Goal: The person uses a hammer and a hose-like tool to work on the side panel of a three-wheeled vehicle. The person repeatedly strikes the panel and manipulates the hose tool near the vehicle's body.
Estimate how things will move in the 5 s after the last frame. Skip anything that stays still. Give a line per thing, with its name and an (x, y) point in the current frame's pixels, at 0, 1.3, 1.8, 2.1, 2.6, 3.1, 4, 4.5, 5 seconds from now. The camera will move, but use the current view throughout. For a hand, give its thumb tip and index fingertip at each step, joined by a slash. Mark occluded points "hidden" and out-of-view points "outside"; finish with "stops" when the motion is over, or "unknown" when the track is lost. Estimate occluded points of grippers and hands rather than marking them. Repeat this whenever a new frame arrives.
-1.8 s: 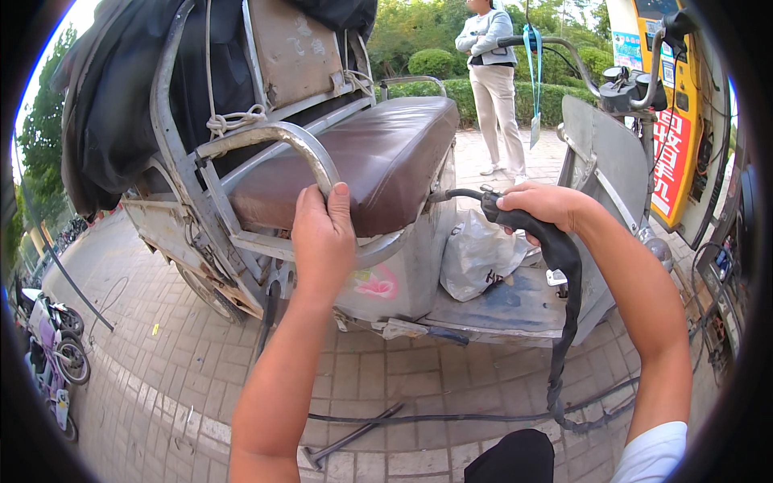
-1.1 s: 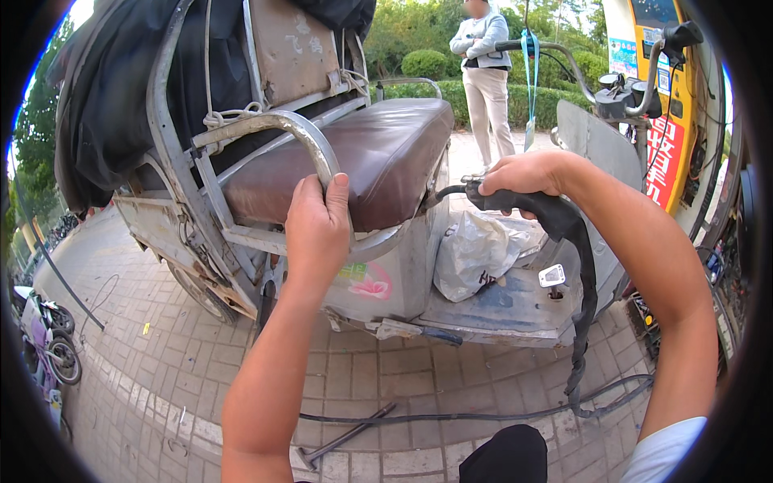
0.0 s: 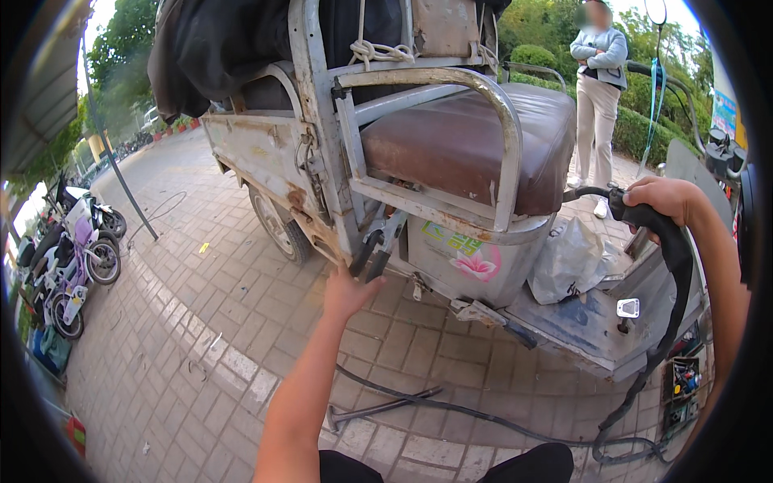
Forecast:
black welding torch with hose: (636, 213) (639, 210) (642, 213) (643, 215) (641, 211) (638, 208) (642, 216) (639, 218) (617, 304)

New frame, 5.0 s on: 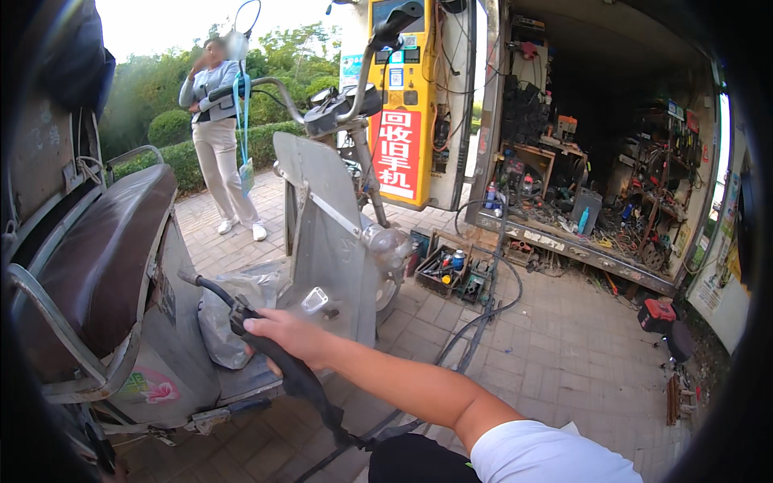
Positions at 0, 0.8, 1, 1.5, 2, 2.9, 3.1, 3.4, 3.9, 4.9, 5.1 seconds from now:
black welding torch with hose: (261, 338) (235, 456) (228, 447) (190, 437) (156, 412) (225, 454) (226, 456) (224, 453) (226, 450) (256, 473) (255, 474)
right hand: (245, 325)/(244, 334) (231, 467)/(227, 455) (221, 458)/(218, 446) (192, 448)/(180, 421) (159, 423)/(148, 394) (219, 463)/(214, 448) (222, 466)/(218, 452) (221, 464)/(216, 453) (223, 459)/(219, 451) (245, 476)/(250, 474) outside/(245, 473)

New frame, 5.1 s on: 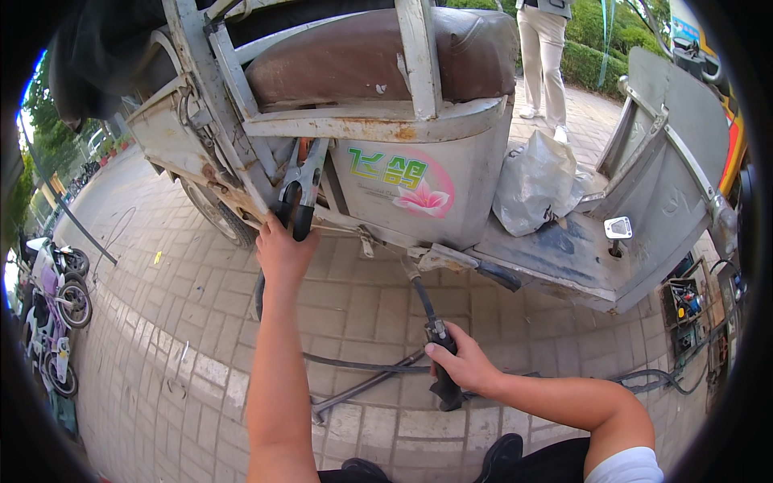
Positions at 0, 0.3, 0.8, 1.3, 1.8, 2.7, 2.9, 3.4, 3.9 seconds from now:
black welding torch with hose: (441, 342) (428, 353) (414, 362) (370, 441) hidden hidden hidden hidden (417, 365)
dark metal pliers: hidden hidden hidden hidden (675, 382) (675, 382) (675, 382) (675, 382) (657, 406)
left hand: (315, 234)/(267, 212) (313, 229)/(271, 206) (403, 378)/(393, 350) (376, 454)/(378, 444) (359, 414)/(353, 411) (370, 353)/(368, 357) (364, 349)/(362, 352) (383, 366)/(383, 364) (424, 380)/(413, 377)
right hand: (426, 347)/(428, 332) (416, 366)/(426, 334) (401, 361)/(405, 356) (413, 378)/(423, 376) (526, 420)/(540, 414) (648, 408)/(648, 411) (653, 398)/(653, 402) (656, 395)/(656, 401) (640, 430)/(640, 435)

